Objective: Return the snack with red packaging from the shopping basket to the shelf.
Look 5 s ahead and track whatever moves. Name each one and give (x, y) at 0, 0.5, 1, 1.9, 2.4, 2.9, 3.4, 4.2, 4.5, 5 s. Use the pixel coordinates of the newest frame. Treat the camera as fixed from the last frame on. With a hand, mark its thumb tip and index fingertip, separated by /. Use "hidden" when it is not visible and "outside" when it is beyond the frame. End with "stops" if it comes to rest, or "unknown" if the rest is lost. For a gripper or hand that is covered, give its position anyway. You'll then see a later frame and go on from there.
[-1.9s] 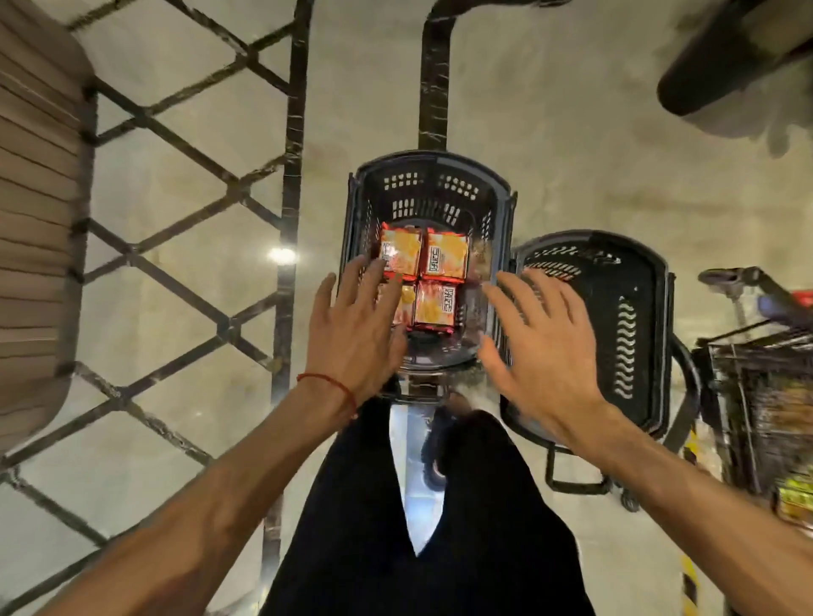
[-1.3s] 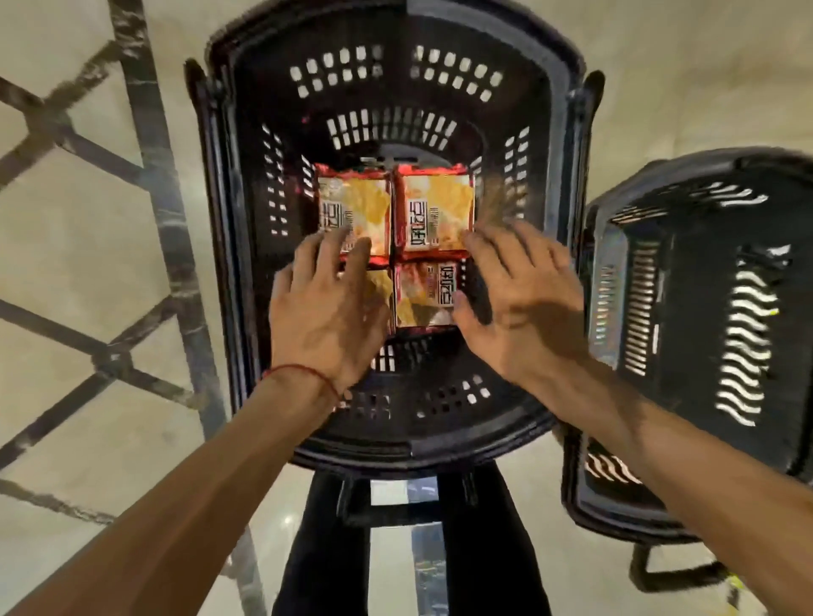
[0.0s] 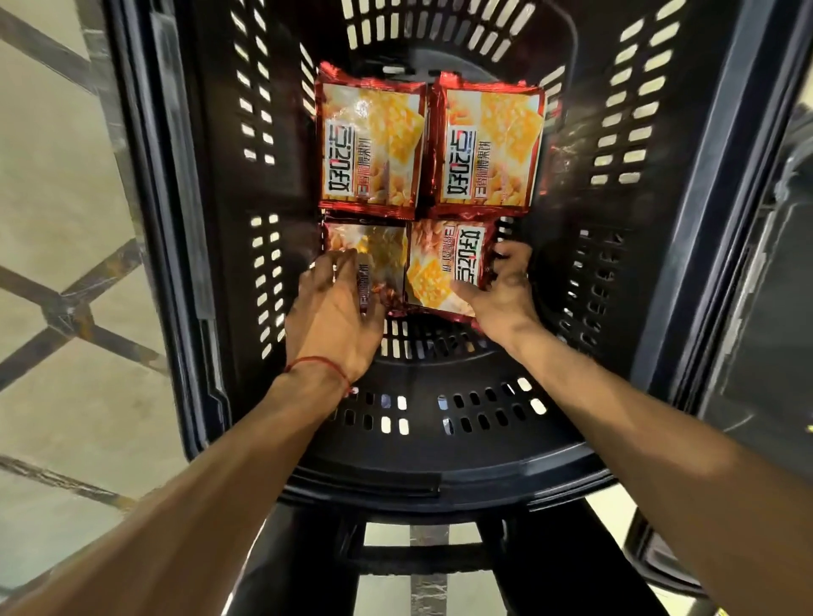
dark red biscuit packet: (366, 260) (373, 257) (394, 266) hidden hidden hidden hidden outside outside outside
dark red biscuit packet: (448, 267) (496, 265) (503, 282) hidden hidden hidden hidden outside outside outside
left hand: (380, 293)/(352, 248) (403, 261)/(363, 281) (389, 289)/(367, 283) unknown
right hand: (458, 287)/(497, 252) (486, 285)/(526, 254) (496, 298)/(531, 268) unknown

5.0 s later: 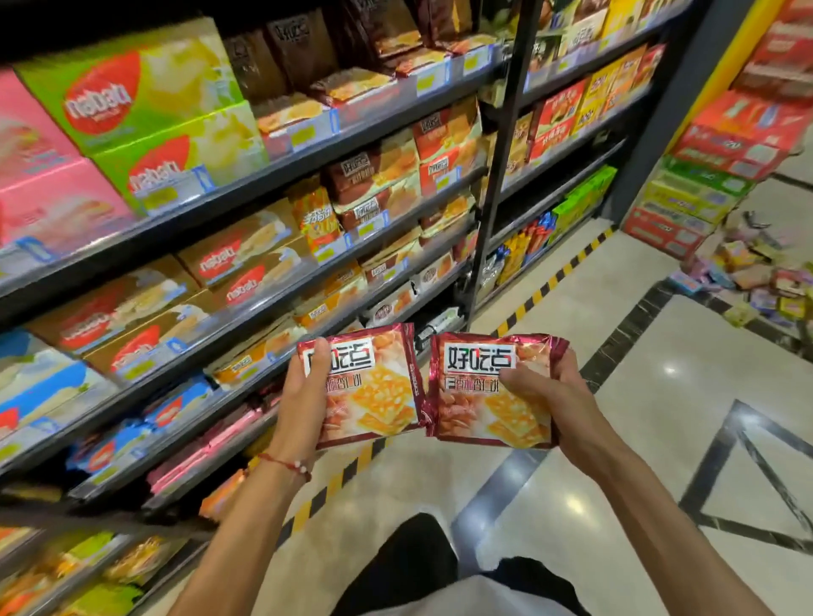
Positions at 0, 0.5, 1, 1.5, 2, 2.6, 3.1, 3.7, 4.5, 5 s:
dark red biscuit packet: (363, 385) (421, 189) (457, 105) (436, 53) (414, 30) (404, 23) stops
dark red biscuit packet: (495, 389) (514, 185) (517, 94) (508, 65) (499, 55) (497, 52) (494, 47) (503, 30) outside (454, 11)
left hand: (325, 340)/(337, 348) (416, 174)/(399, 173) (460, 102)/(426, 104) (440, 58)/(415, 58) (433, 41)/(395, 43) (414, 42)/(374, 45) (411, 51)/(384, 49) (495, 33)/(468, 15) (469, 16)/outside (446, 50)/(431, 33)
right hand: (498, 376)/(522, 349) (521, 178)/(523, 170) (523, 82)/(513, 84) (513, 54)/(506, 49) (507, 43)/(499, 39) (504, 39)/(499, 34) (502, 33)/(496, 30) (510, 18)/(504, 11) (479, 12)/outside (477, 19)/(483, 6)

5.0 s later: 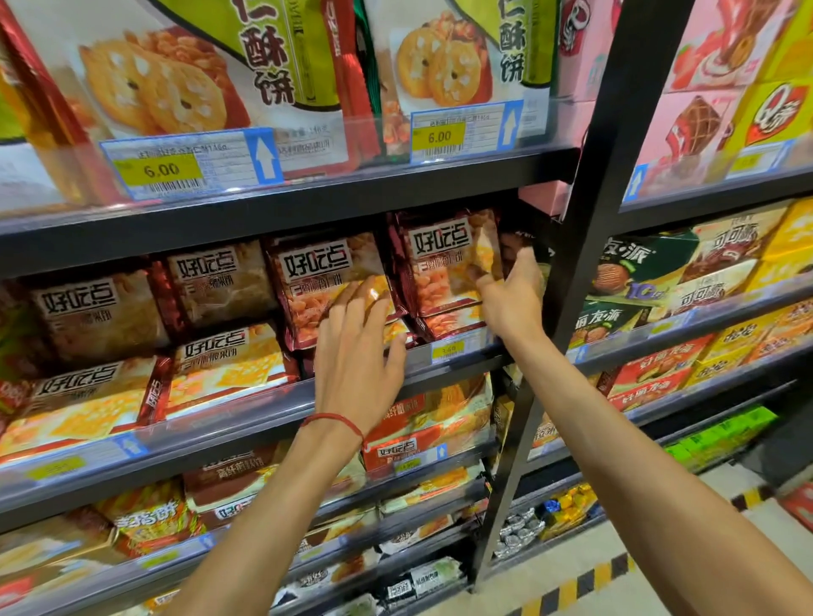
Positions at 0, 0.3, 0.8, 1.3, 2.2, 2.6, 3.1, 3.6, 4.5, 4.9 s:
left hand: (396, 333)/(383, 301) (397, 333)/(385, 303) (387, 374)/(376, 332) outside unknown
right hand: (484, 279)/(500, 259) (450, 292)/(492, 261) (441, 352)/(441, 308) outside/(345, 565) unknown

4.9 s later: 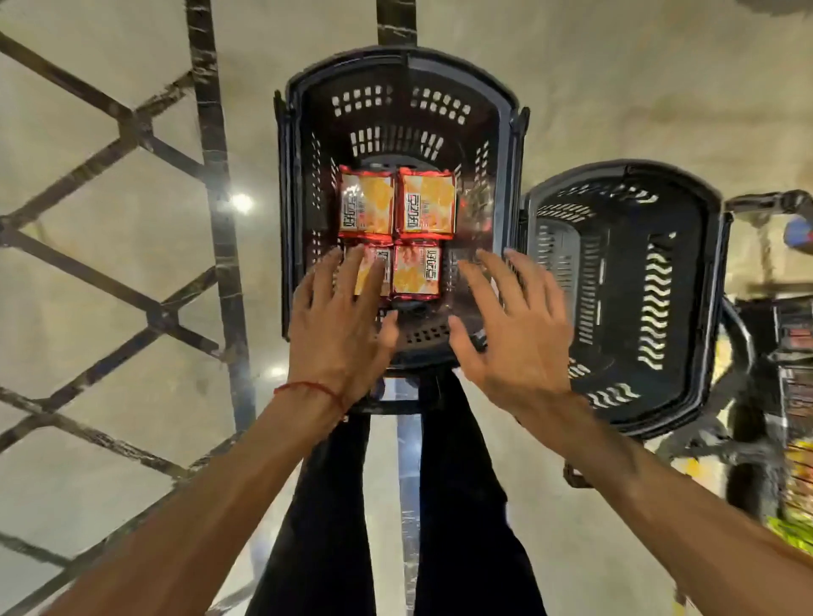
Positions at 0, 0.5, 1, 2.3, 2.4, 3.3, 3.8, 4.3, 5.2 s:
dark red biscuit packet: (370, 271) (370, 271) (370, 271) (370, 271) (370, 271) (381, 275) (387, 278) (389, 284) (480, 350)
dark red biscuit packet: (417, 271) (417, 271) (417, 271) (429, 273) (435, 264) (437, 265) (436, 263) (439, 272) (709, 476)
left hand: (391, 310)/(373, 256) (381, 279)/(369, 252) (372, 270)/(361, 243) (376, 276)/(364, 257) (377, 273)/(364, 254) (388, 281)/(358, 273) (401, 283)/(379, 289) (396, 298)/(375, 292) (503, 408)/(449, 346)
right hand: (458, 312)/(473, 256) (414, 280)/(418, 255) (397, 263)/(435, 253) (428, 272)/(446, 260) (431, 264)/(447, 254) (437, 270)/(458, 256) (438, 270)/(457, 256) (443, 277)/(459, 265) (732, 505)/(759, 472)

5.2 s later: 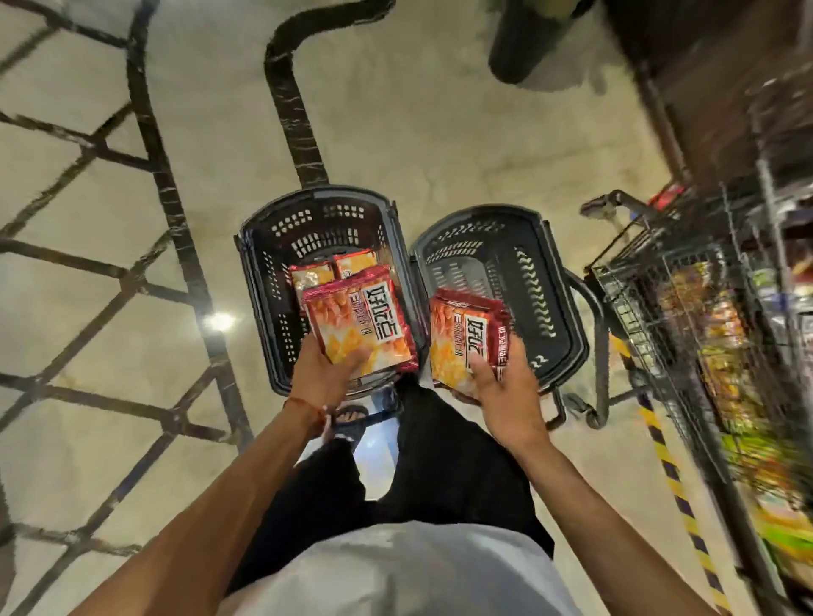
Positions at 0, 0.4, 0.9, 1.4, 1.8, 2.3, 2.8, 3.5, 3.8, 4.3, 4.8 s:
dark red biscuit packet: (360, 324) (466, 404) outside outside outside outside outside outside outside outside outside
dark red biscuit packet: (469, 343) (584, 496) outside outside outside outside outside outside outside outside outside
left hand: (374, 346)/(350, 331) (470, 443)/(453, 398) outside outside outside outside outside outside outside outside outside
right hand: (473, 349)/(483, 332) (597, 520)/(615, 502) outside outside outside outside outside outside outside outside unknown

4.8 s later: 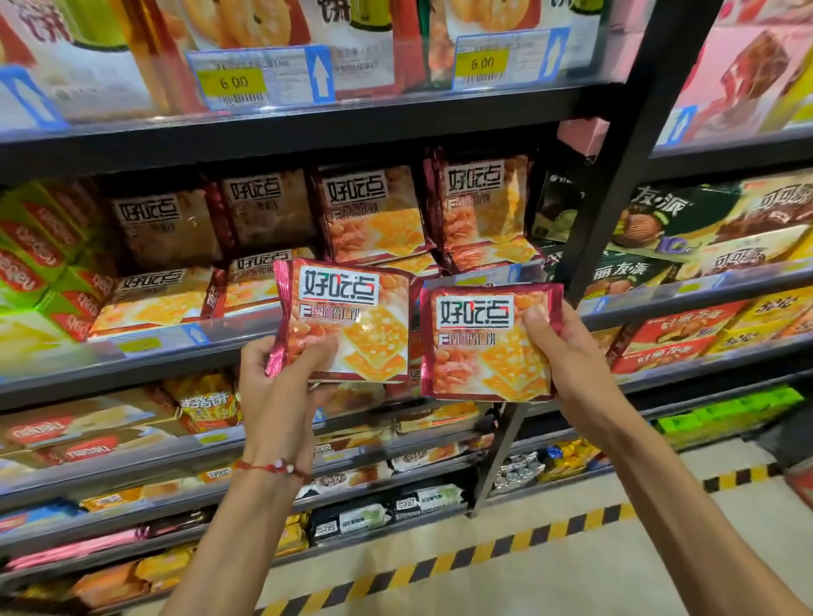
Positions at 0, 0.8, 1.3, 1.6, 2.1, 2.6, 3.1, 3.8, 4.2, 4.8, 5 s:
dark red biscuit packet: (346, 321) (362, 276) (373, 231) (378, 223) (376, 215) (373, 222) (373, 222) (373, 222) (373, 222) (373, 222) hidden
dark red biscuit packet: (490, 342) (495, 303) (491, 287) (494, 282) (490, 262) (494, 237) (487, 223) (491, 220) (475, 217) (475, 217) hidden
left hand: (334, 344)/(302, 335) (372, 288)/(345, 273) (396, 258)/(323, 240) (402, 258)/(336, 247) (393, 244)/(349, 257) (401, 252)/(373, 220) (454, 237)/(439, 209) (428, 285)/(428, 260) (448, 293)/(437, 256) (327, 589)/(287, 533) outside
right hand: (528, 305)/(518, 294) (527, 268)/(511, 259) (526, 254)/(512, 247) (530, 246)/(515, 240) (527, 228)/(511, 223) (531, 202)/(522, 198) (467, 258)/(534, 188) (488, 245)/(556, 186) (510, 268)/(518, 216) (383, 521)/(338, 473) outside/(197, 611)

